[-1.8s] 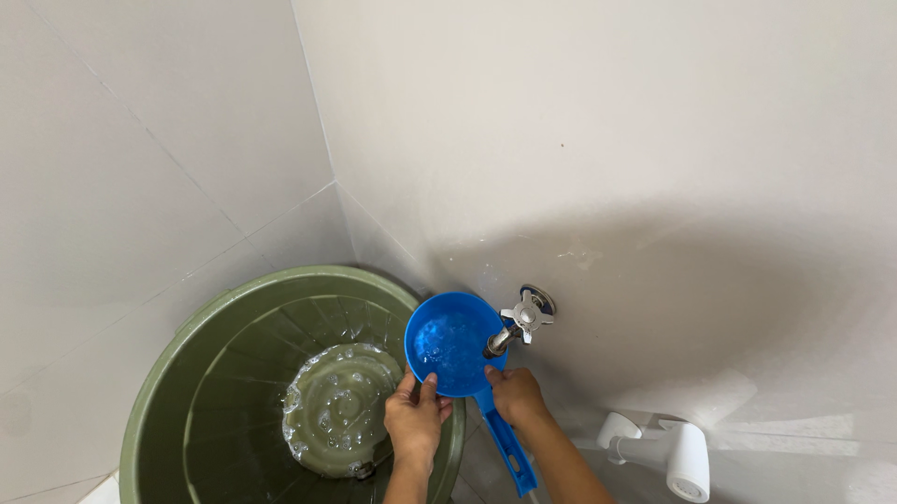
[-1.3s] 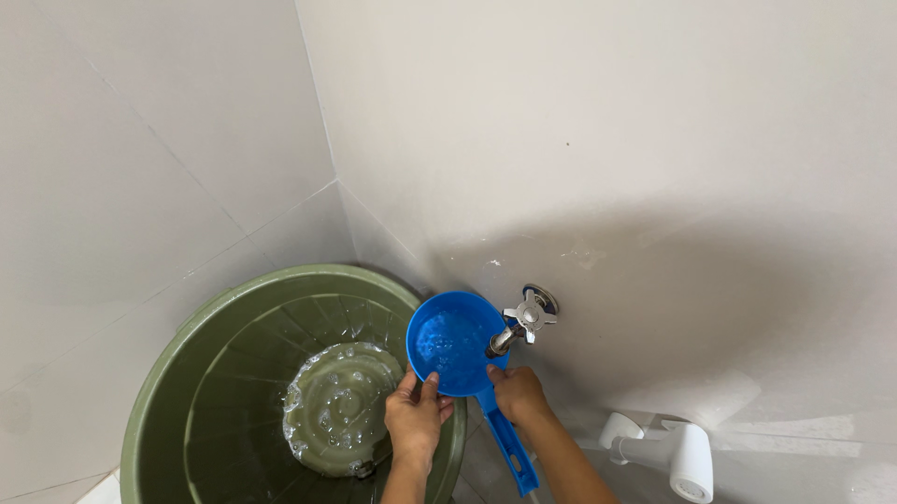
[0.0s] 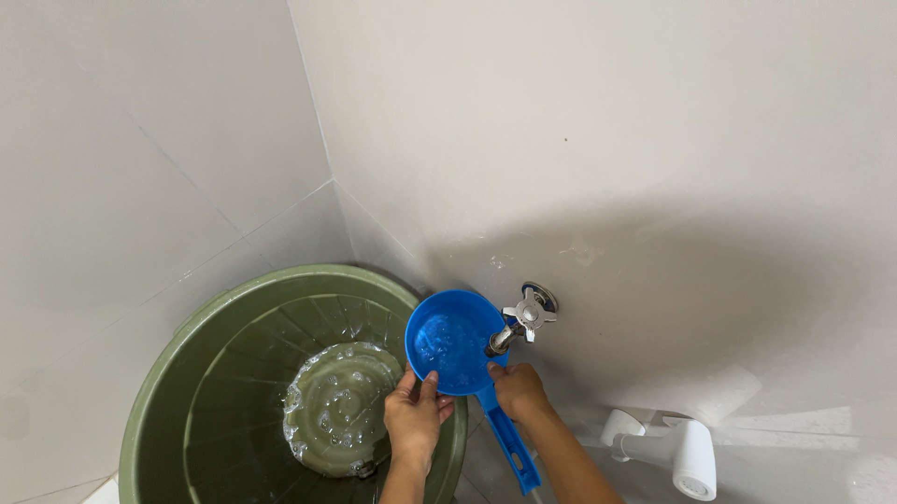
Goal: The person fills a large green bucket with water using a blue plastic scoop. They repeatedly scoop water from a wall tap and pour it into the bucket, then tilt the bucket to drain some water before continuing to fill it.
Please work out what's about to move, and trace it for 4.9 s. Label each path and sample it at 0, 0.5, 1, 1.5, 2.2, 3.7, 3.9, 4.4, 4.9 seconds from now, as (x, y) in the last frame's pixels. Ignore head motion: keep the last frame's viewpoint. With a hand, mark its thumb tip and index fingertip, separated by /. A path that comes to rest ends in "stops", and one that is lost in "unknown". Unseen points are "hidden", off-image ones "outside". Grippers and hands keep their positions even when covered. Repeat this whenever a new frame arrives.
blue plastic scoop: (458, 346) (457, 346) (458, 346) (458, 346) (456, 347) (453, 342) (461, 359) (439, 355) (348, 425)
left hand: (434, 377)/(429, 362) (434, 377)/(425, 360) (434, 376)/(420, 360) (440, 384)/(414, 364) (429, 366)/(415, 346) (514, 335)/(539, 301) (497, 328)/(544, 306) (396, 363)/(377, 328) outside/(287, 489)
right hand: (491, 363)/(494, 389) (489, 363)/(495, 392) (479, 379)/(479, 405) (473, 381)/(472, 401) (470, 379)/(468, 398) (469, 379)/(470, 394) (473, 374)/(472, 394) (450, 397)/(467, 424) (365, 470)/(387, 484)

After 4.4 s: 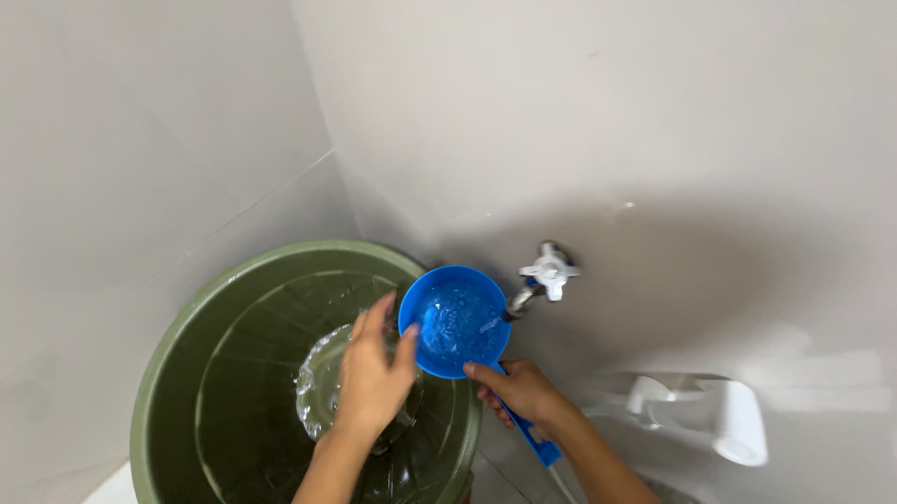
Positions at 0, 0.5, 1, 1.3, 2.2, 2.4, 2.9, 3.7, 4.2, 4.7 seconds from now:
blue plastic scoop: (455, 325) (364, 399) (305, 447) (301, 447) (279, 371) (275, 368) (271, 354) (323, 327) (361, 340) (369, 391)
left hand: (411, 331)/(389, 296) (311, 481)/(306, 465) (279, 491)/(278, 472) (276, 486)/(272, 470) (275, 401)/(303, 401) (272, 393)/(303, 416) (284, 356)/(300, 370) (358, 337)/(364, 355) (387, 363)/(381, 373) (380, 435)/(373, 431)
right hand: (468, 368)/(487, 395) (383, 443)/(406, 458) (326, 497)/(352, 496) (315, 488)/(339, 492) (287, 409)/(299, 424) (274, 398)/(282, 422) (325, 320)/(327, 329) (367, 287)/(367, 294) (416, 309)/(412, 318) (440, 389)/(431, 394)

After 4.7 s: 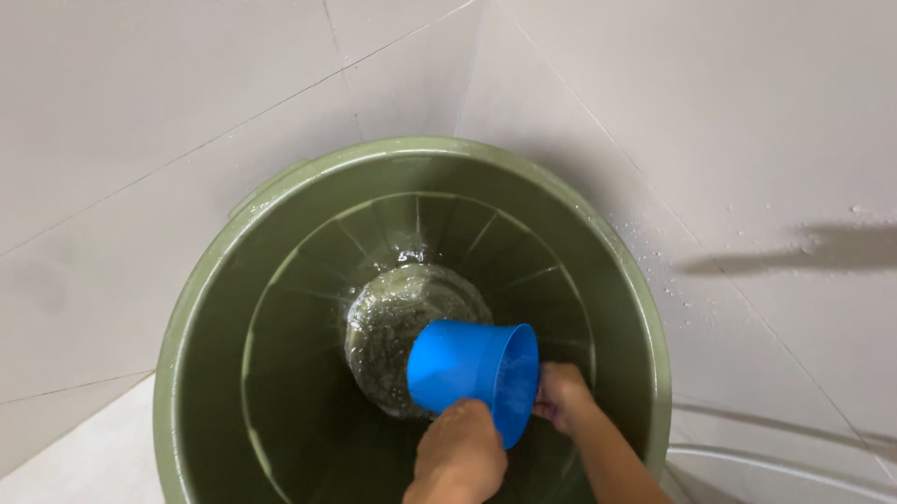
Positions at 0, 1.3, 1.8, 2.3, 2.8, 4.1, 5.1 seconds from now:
blue plastic scoop: (476, 374) (438, 374) (424, 448) (473, 444) (515, 428) (445, 385) (442, 348)
left hand: (493, 440)/(478, 429) (445, 464)/(451, 472) (392, 503)/(395, 490) outside outside (456, 485)/(453, 472) (486, 486)/(462, 454)
right hand: (537, 373)/(526, 377) (450, 422)/(439, 437) outside/(488, 494) outside (534, 502)/outside (483, 413)/(479, 390) (483, 357)/(480, 358)

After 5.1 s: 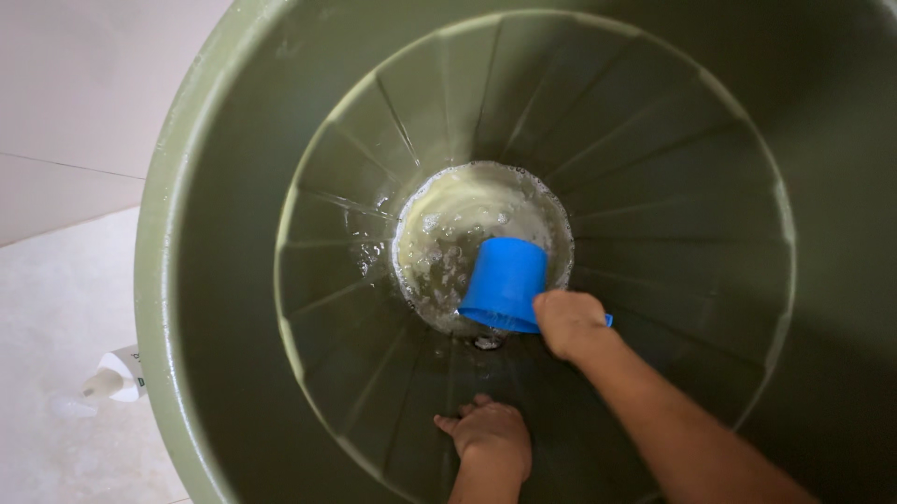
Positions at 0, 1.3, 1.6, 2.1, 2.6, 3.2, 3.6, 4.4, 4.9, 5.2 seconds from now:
blue plastic scoop: (506, 287) (541, 336) (520, 432) hidden hidden outside outside outside outside outside
large green bucket: (519, 252) (519, 252) (519, 252) (496, 300) (478, 283) (468, 313) (449, 338) (427, 359) (406, 363) (400, 366)
left hand: (510, 464)/(489, 413) (490, 466)/(469, 447) outside/(475, 473) outside outside outside outside outside outside outside
right hand: (554, 318)/(547, 316) (575, 413)/(571, 371) (561, 494)/(562, 430) outside outside outside outside outside outside outside

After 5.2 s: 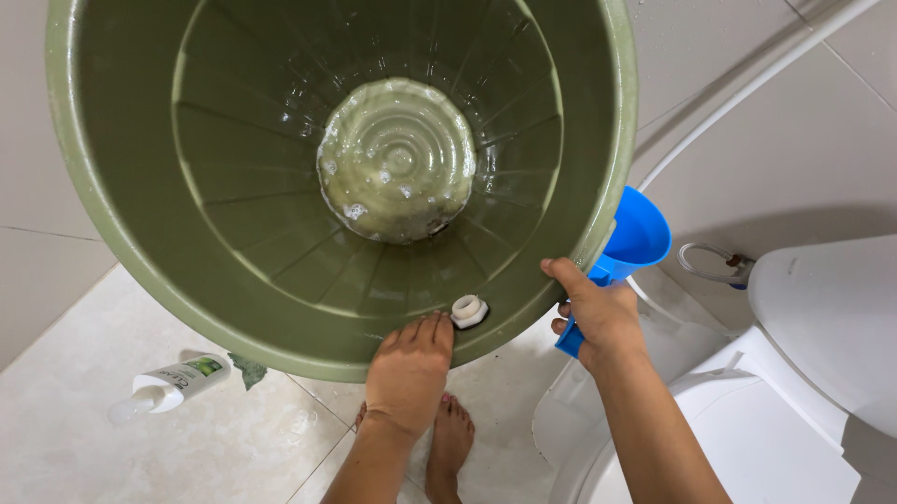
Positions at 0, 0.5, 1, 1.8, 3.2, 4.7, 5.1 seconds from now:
blue plastic scoop: (629, 238) (630, 239) (781, 415) (744, 499) stops
large green bucket: (353, 161) (353, 164) (335, 157) (361, 162) (340, 189) (313, 318) (296, 344)
left hand: (433, 349)/(441, 319) (426, 351)/(433, 324) (421, 350)/(425, 322) (425, 376)/(418, 329) (425, 430)/(408, 362) (396, 355)/(395, 305) (349, 465)/(359, 432)
right hand: (545, 266)/(560, 272) (547, 268)/(562, 288) (511, 417)/(526, 403) (660, 353)/(690, 341) (521, 118)/(545, 78) (436, 350)/(447, 303) (381, 445)/(393, 402)

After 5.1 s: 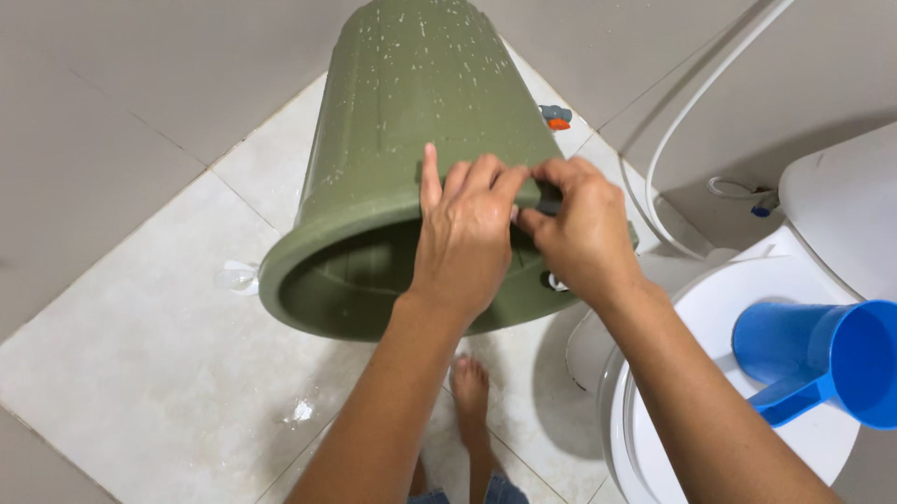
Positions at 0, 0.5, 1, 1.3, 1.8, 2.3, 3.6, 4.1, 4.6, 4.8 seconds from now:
large green bucket: (421, 175) (412, 240) (426, 318) (426, 325) (427, 324) (431, 306) (426, 336) stops
left hand: (508, 211)/(524, 174) (477, 309)/(494, 285) (460, 302)/(478, 280) (493, 312)/(500, 304) (487, 311)/(494, 306) (473, 321)/(469, 311) (483, 390)/(477, 383) (487, 397)/(478, 387) stops
right hand: (522, 213)/(535, 176) (493, 308)/(502, 282) (499, 312)/(487, 287) (522, 317)/(521, 301) (525, 326)/(530, 307) (515, 334)/(513, 309) (518, 395)/(516, 380) (516, 396)/(514, 380) (516, 396)/(513, 375) (509, 395)/(520, 367)

